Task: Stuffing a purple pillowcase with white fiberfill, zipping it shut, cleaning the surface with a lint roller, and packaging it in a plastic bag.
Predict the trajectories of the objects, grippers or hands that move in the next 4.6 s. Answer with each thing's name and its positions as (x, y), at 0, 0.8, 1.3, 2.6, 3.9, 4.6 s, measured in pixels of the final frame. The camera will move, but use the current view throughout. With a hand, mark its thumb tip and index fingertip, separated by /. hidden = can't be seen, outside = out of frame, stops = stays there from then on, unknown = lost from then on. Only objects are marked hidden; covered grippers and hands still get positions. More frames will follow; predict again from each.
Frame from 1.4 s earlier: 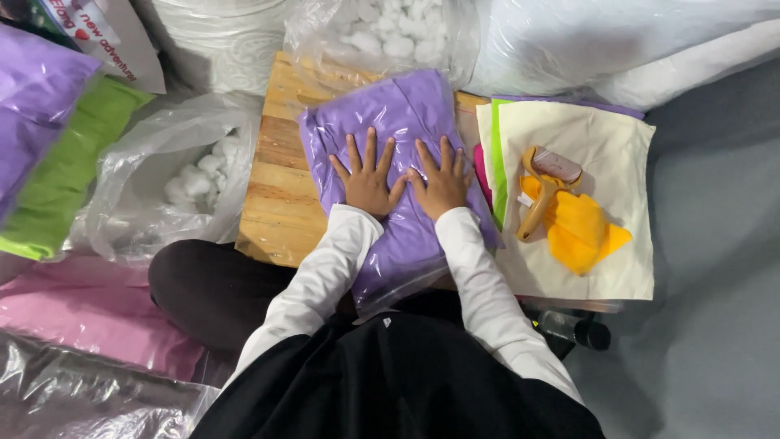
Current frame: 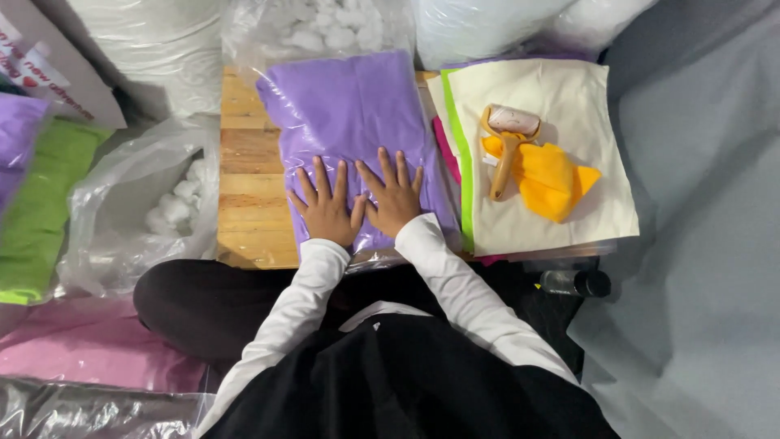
yellow cloth: (551, 179) (597, 152) (376, 166) (339, 78) (380, 172) (415, 125)
left hand: (367, 198)/(345, 163) (319, 188)/(280, 173) (325, 190)/(287, 171) (313, 196)/(299, 170) (448, 423)/(462, 426) (345, 210)/(316, 185)
right hand: (362, 202)/(358, 165) (609, 165)/(628, 151) (427, 171)/(410, 148) (348, 111)/(338, 84) (391, 200)/(379, 178) (415, 149)/(412, 131)

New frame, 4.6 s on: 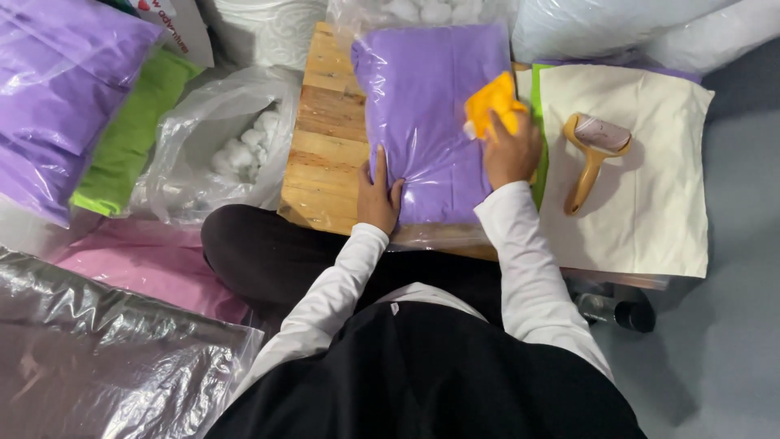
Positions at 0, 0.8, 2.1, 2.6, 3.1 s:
yellow cloth: (494, 105) (494, 52) (577, 181) (394, 150) (351, 167)
left hand: (403, 179)/(381, 148) (386, 186)/(362, 152) (445, 188)/(441, 154) (408, 191)/(362, 155) (382, 194)/(364, 167)
right hand: (486, 131)/(489, 111) (489, 74)/(493, 49) (597, 173)/(602, 163) (402, 170)/(391, 157) (365, 188)/(350, 171)

